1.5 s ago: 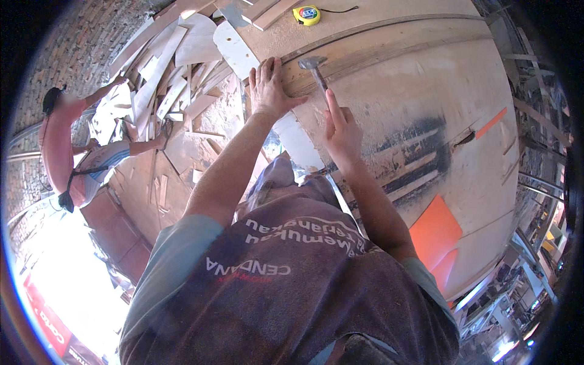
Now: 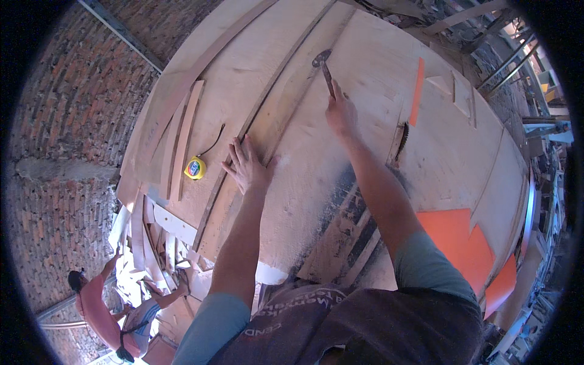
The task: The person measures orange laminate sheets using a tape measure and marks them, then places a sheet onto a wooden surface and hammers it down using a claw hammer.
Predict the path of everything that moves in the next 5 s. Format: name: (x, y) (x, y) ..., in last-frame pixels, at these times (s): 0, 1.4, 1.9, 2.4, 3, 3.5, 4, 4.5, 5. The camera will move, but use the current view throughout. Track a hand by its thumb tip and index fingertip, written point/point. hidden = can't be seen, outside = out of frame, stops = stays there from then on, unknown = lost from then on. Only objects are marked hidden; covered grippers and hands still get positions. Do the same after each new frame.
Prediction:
claw hammer: (326, 71) (246, 108) stops
long wooden strip: (196, 70) (206, 64) (227, 44) (301, 139) (294, 153) (296, 112) stops
orange laminate sheet: (444, 239) (444, 239) (444, 239) (444, 239) (444, 239) (444, 239) (444, 239) (427, 260) (434, 269)
black power plug with cord: hidden hidden hidden hidden hidden hidden hidden (396, 300) (416, 302)
left hand: (276, 157)/(246, 136) (193, 124)/(174, 117) (174, 128)/(164, 122) (249, 234)/(235, 213) (272, 230)/(265, 210) (259, 186)/(257, 171) (350, 294)/(346, 289) (394, 296)/(389, 296) (407, 308)/(407, 301)
right hand: (332, 96)/(336, 79) (348, 275)/(351, 271) (322, 293)/(325, 287) (332, 303)/(332, 298) (355, 315)/(357, 309) (328, 321)/(330, 317) (393, 306)/(391, 304) (403, 305)/(401, 303) (417, 304)/(414, 301)

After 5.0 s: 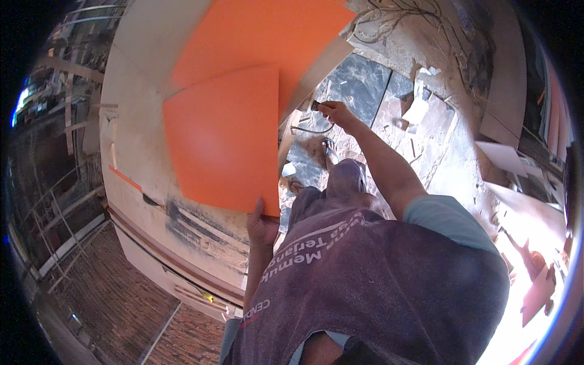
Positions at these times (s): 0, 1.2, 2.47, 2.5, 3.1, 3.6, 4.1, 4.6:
orange laminate sheet: (226, 141) (217, 256) (216, 271) (216, 271) (221, 265) (210, 262) (197, 251) (187, 242)
left hand: (256, 201)/(257, 190) (249, 295)/(238, 279) (261, 285)/(242, 285) (261, 285)/(243, 285) (257, 287)/(249, 280) (247, 281)/(239, 273) (235, 275)/(226, 264) (221, 267)/(214, 257)
right hand: (319, 106)/(316, 109) (284, 236)/(268, 206) (264, 261)/(250, 252) (265, 260)/(250, 252) (265, 245)/(254, 233) (247, 245)/(235, 236) (230, 234)/(222, 224) (230, 223)/(220, 210)

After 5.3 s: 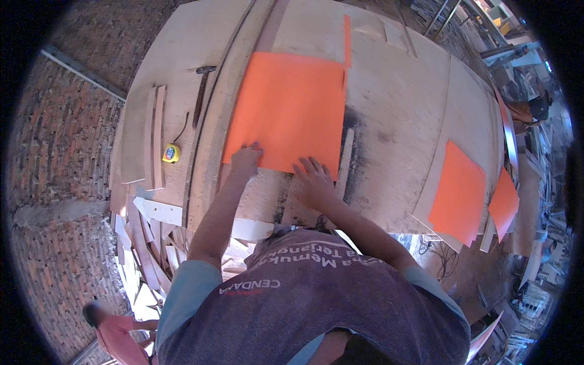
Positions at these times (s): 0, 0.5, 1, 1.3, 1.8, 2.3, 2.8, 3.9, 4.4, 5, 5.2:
orange laminate sheet: (289, 111) (288, 111) (290, 102) (292, 95) (295, 81) (304, 67) (304, 57) (317, 25) outside outside (452, 49)
left hand: (250, 163)/(260, 151) (256, 162)/(263, 153) (257, 149)/(263, 143) (260, 141)/(265, 136) (265, 119)/(268, 117) (269, 99)/(274, 95) (265, 86)/(273, 80) (274, 62)/(271, 57) (156, 25)/(134, 42) (188, 82)/(178, 72) (432, 148)/(385, 106)
right hand: (300, 191)/(297, 165) (291, 158)/(283, 144) (298, 150)/(283, 132) (289, 136)/(283, 125) (298, 124)/(285, 106) (293, 97)/(293, 92) (293, 83)/(293, 81) (288, 48)/(289, 48) (304, 144)/(304, 135) (425, 249)/(430, 247) (419, 242)/(418, 240)

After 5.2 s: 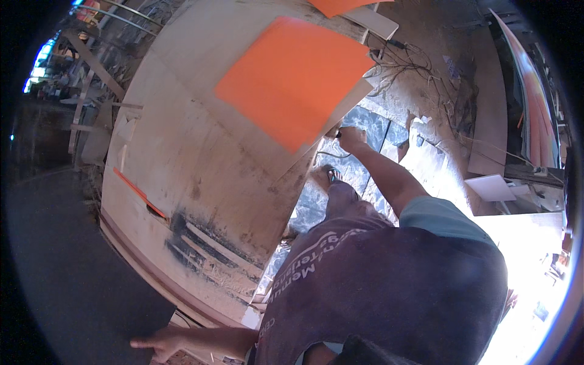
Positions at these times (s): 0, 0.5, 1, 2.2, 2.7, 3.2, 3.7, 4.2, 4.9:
orange laminate sheet: (82, 274) (132, 23) (290, 65) (255, 78) (248, 63) (221, 11) (231, 34) (234, 48) (234, 32)
orange laminate sheet: (294, 80) (294, 80) (294, 80) (313, 65) (312, 64) (323, 98) (326, 103) (329, 107) (302, 102)
orange laminate sheet: hidden hidden hidden hidden hidden (313, 40) (326, 43) (332, 47) (298, 41)
black power plug with cord: (337, 135) (351, 130) (351, 130) hidden hidden hidden hidden hidden hidden
left hand: (132, 349)/(129, 336) (133, 170)/(129, 176) (301, 121)/(307, 101) (241, 169)/(230, 168) (235, 149)/(207, 159) (179, 88)/(158, 91) (190, 81)/(179, 79) (190, 92)/(181, 87) (246, 142)/(228, 149)
right hand: (342, 141)/(342, 138) (375, 158)/(382, 156) (401, 106)/(400, 107) (340, 60)/(349, 40) (345, 52)/(335, 51) (385, 84)/(377, 83) (393, 91)/(388, 86) (397, 98)/(393, 90) (368, 88)/(369, 75)

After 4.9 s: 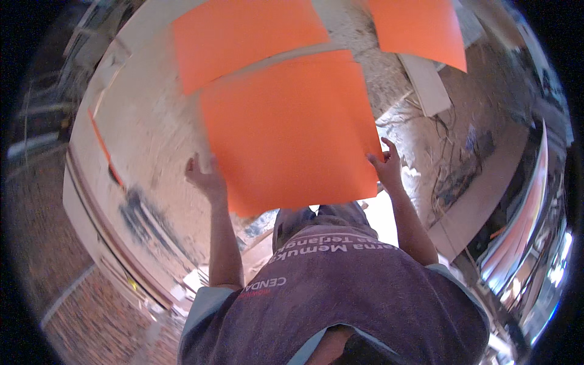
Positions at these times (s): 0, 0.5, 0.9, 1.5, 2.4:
orange laminate sheet: (292, 134) (287, 143) (288, 142) (288, 158) (243, 40)
orange laminate sheet: (330, 57) (321, 56) (313, 55) (298, 86) (279, 126)
left hand: (214, 157)/(194, 156) (219, 180)/(200, 184) (216, 183)/(209, 188) (194, 203)/(198, 203) (328, 177)/(325, 172)
right hand: (369, 156)/(381, 141) (355, 157)/(358, 132) (353, 165)/(364, 142) (401, 164)/(388, 142) outside

